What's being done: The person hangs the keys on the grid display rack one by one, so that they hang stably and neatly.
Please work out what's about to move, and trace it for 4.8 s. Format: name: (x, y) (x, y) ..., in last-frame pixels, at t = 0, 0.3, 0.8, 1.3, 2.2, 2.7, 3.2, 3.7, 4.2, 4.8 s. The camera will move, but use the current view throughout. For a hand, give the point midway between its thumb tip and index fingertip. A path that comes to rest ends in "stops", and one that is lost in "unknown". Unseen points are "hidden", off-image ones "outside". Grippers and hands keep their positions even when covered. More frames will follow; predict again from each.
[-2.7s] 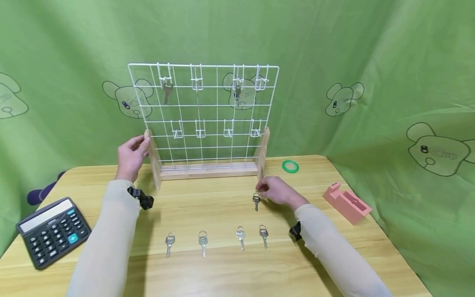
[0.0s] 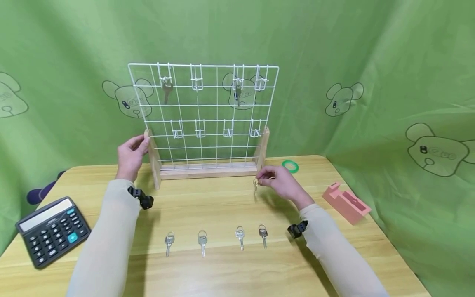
silver key with ring: (255, 187) (256, 181) (256, 166) (259, 155) (264, 134) (266, 120) (268, 102) (271, 92) (264, 94) (261, 90)
right hand: (269, 179) (268, 174) (271, 159) (273, 145) (277, 124) (280, 108) (282, 91) (285, 79) (280, 82) (283, 86)

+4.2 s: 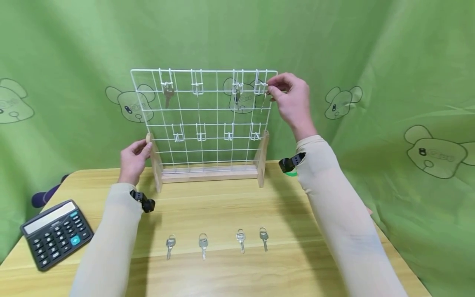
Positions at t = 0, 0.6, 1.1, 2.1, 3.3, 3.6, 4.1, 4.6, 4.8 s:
right hand: (279, 86) (281, 90) (273, 121) (231, 175) (187, 226) (185, 230) (183, 235) (185, 234) (186, 232)

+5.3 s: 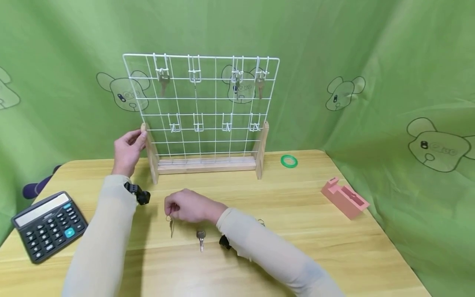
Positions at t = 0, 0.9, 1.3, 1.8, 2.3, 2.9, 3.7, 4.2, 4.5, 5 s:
silver key with ring: (171, 225) (175, 198) (176, 190) (177, 176) (177, 166) (174, 150) (175, 140) (175, 139) stops
right hand: (184, 214) (186, 193) (187, 182) (187, 168) (189, 156) (185, 140) (187, 132) (188, 133) (189, 140) (198, 156)

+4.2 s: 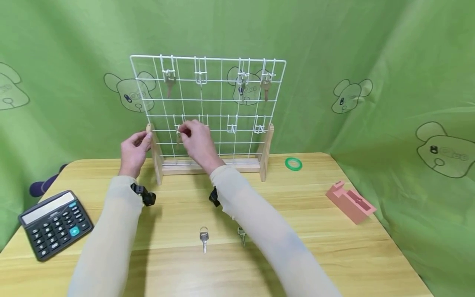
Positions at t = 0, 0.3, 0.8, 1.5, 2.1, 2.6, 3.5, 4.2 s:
right hand: (193, 134) (194, 141) (203, 157) (209, 187) (217, 207) (217, 218) (218, 227) (219, 225)

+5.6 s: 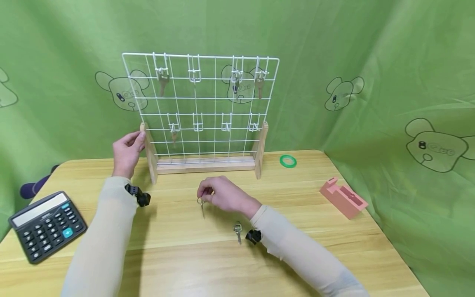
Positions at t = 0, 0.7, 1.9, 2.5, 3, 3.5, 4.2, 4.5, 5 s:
silver key with ring: (202, 207) (203, 195) (202, 170) (201, 162) (201, 153) (199, 140) (198, 137) stops
right hand: (212, 198) (214, 185) (214, 160) (215, 152) (214, 143) (212, 132) (213, 131) (214, 134) (221, 145)

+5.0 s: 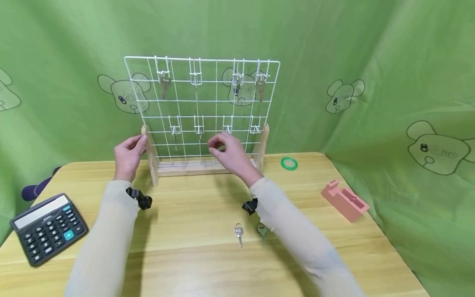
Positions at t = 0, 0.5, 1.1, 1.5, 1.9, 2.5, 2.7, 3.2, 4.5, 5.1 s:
silver key with ring: (239, 233) (239, 233) (239, 233) (239, 233) (239, 233) (239, 233) (239, 233) (240, 235) (236, 219) (239, 195)
right hand: (222, 147) (234, 165) (244, 184) (250, 201) (253, 210) (250, 221) (250, 222) (251, 224) (247, 210) (251, 188)

